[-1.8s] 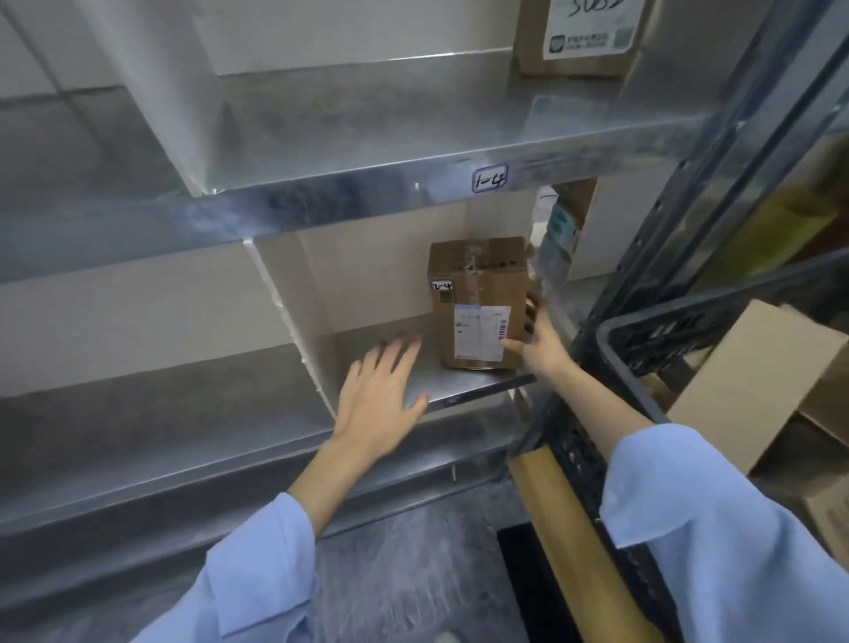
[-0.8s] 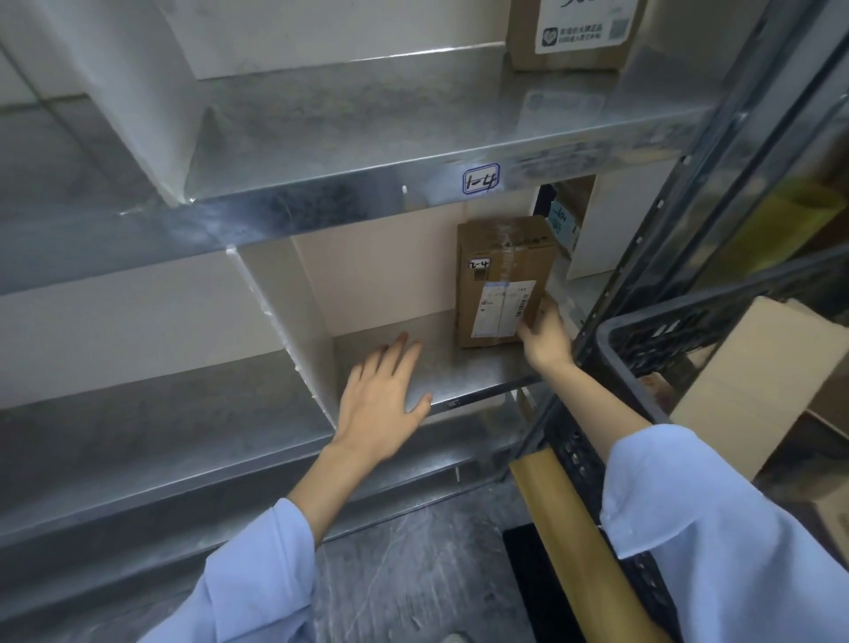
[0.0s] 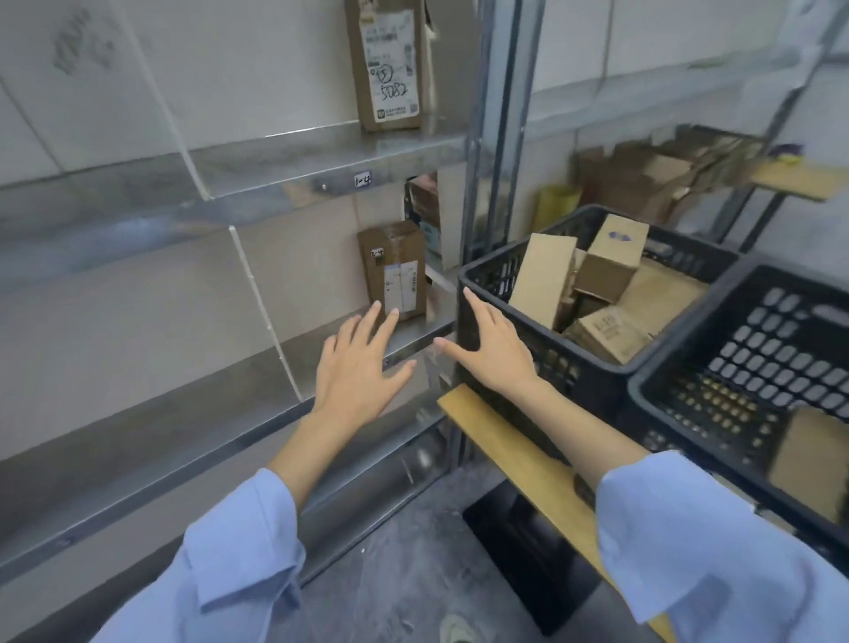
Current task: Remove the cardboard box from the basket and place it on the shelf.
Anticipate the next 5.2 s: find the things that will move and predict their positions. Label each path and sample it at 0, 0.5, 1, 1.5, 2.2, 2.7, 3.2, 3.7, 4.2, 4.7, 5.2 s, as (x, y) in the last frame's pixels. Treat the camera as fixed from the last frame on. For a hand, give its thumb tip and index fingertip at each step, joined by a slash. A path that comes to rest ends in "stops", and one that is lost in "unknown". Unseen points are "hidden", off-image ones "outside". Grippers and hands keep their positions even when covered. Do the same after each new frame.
tall narrow box labeled 1-3: (812, 460) (812, 460) (812, 460) (812, 460) (815, 460) (803, 450) (818, 418) outside outside outside outside
left hand: (412, 358)/(393, 308) (639, 382)/(630, 312) (808, 398)/(812, 330) (821, 436)/(816, 381) (801, 501)/(784, 442) (790, 494)/(785, 440) (799, 462)/(787, 406) (841, 410)/(840, 347) outside outside outside/(836, 231)
right hand: (437, 334)/(468, 284) (677, 358)/(735, 310) (828, 410)/outside (817, 435)/outside (795, 496)/outside (773, 483)/(823, 473) (791, 451)/(838, 441) (834, 412)/outside outside outside outside

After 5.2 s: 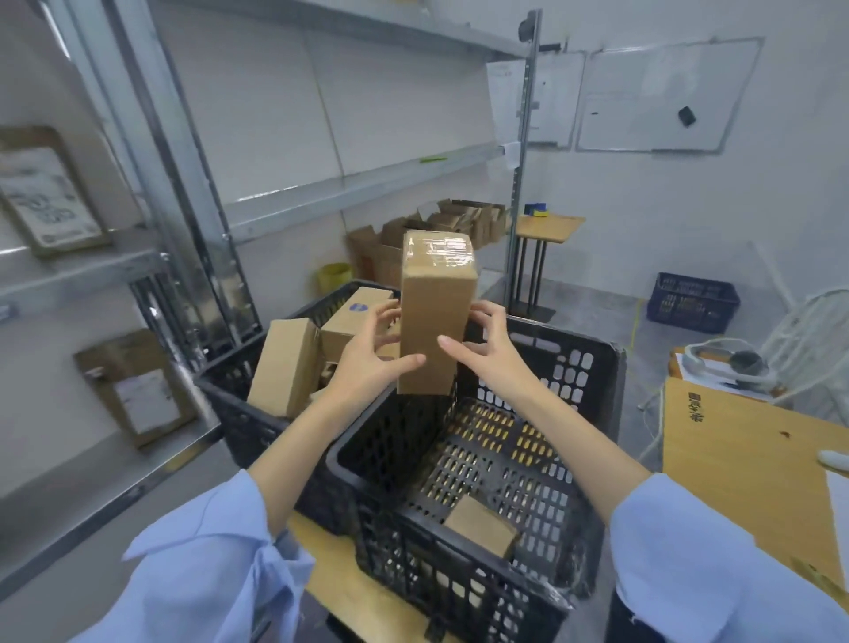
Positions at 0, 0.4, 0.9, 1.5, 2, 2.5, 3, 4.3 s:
tall narrow box labeled 1-3: (435, 313) (408, 302) (358, 305) (180, 332) outside hidden hidden hidden
left hand: (427, 349)/(401, 299) (403, 357)/(369, 294) (357, 344)/(314, 283) (212, 427)/(145, 351) outside unknown
right hand: (440, 337)/(467, 302) (405, 335)/(438, 278) (363, 358)/(392, 270) (205, 414)/(230, 328) outside unknown

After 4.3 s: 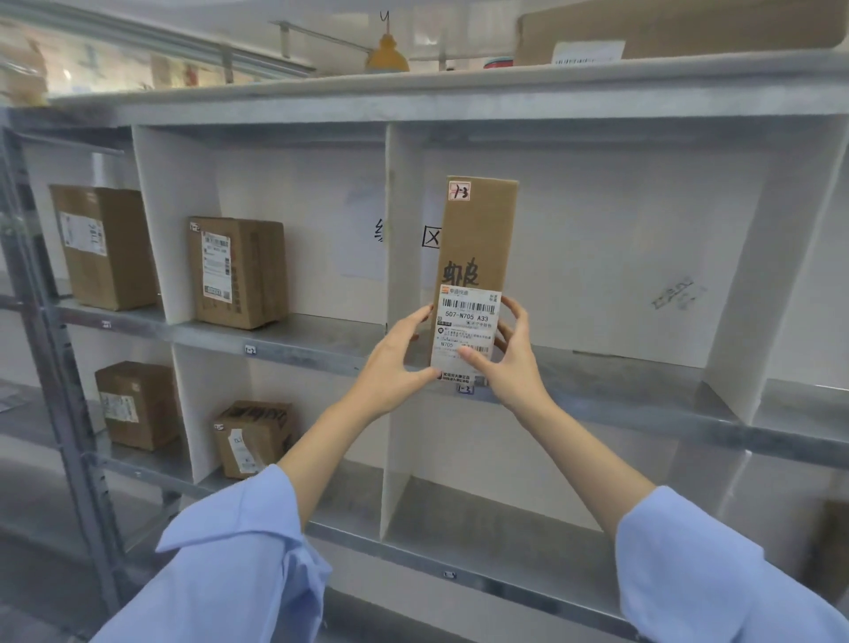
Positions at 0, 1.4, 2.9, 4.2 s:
right hand: (461, 352)/(497, 301) (475, 333)/(495, 305) unknown

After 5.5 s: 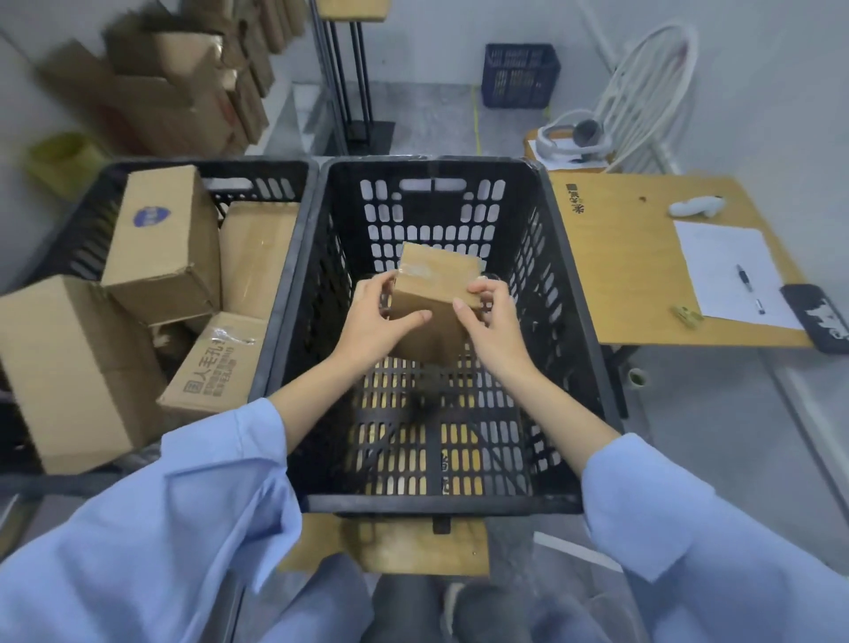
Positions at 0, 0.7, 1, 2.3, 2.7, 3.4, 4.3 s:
small box labeled 2-3: (434, 304) (497, 350) (529, 443) hidden hidden hidden hidden
left hand: (428, 310)/(401, 270) (427, 318)/(374, 227) (394, 326)/(328, 245) unknown
right hand: (455, 302)/(466, 288) (472, 305)/(498, 223) (445, 315)/(451, 226) outside unknown

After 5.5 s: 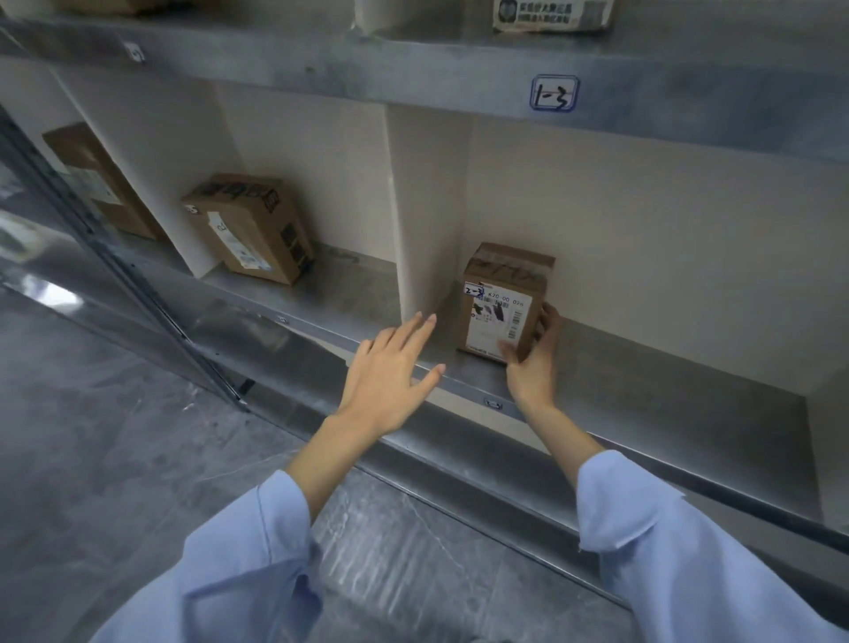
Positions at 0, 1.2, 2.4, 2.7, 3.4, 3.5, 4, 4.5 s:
right hand: (502, 348)/(538, 308) outside unknown

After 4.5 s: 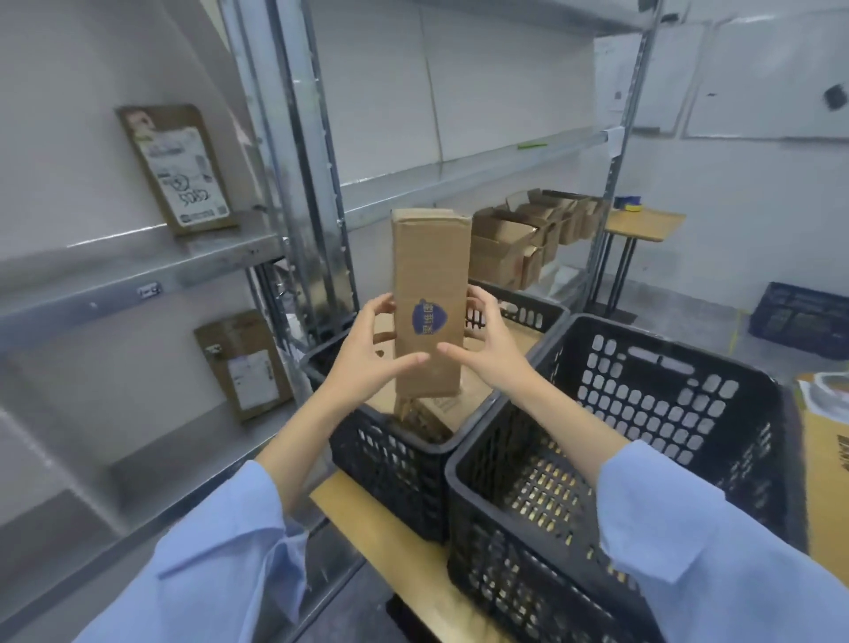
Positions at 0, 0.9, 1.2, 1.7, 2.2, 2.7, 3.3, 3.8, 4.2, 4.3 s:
long box with blue logo, labeled 2-1: (430, 302) outside hidden hidden hidden hidden hidden hidden hidden hidden
left hand: (428, 348)/(397, 293) outside outside unknown
right hand: (439, 343)/(464, 288) outside outside unknown

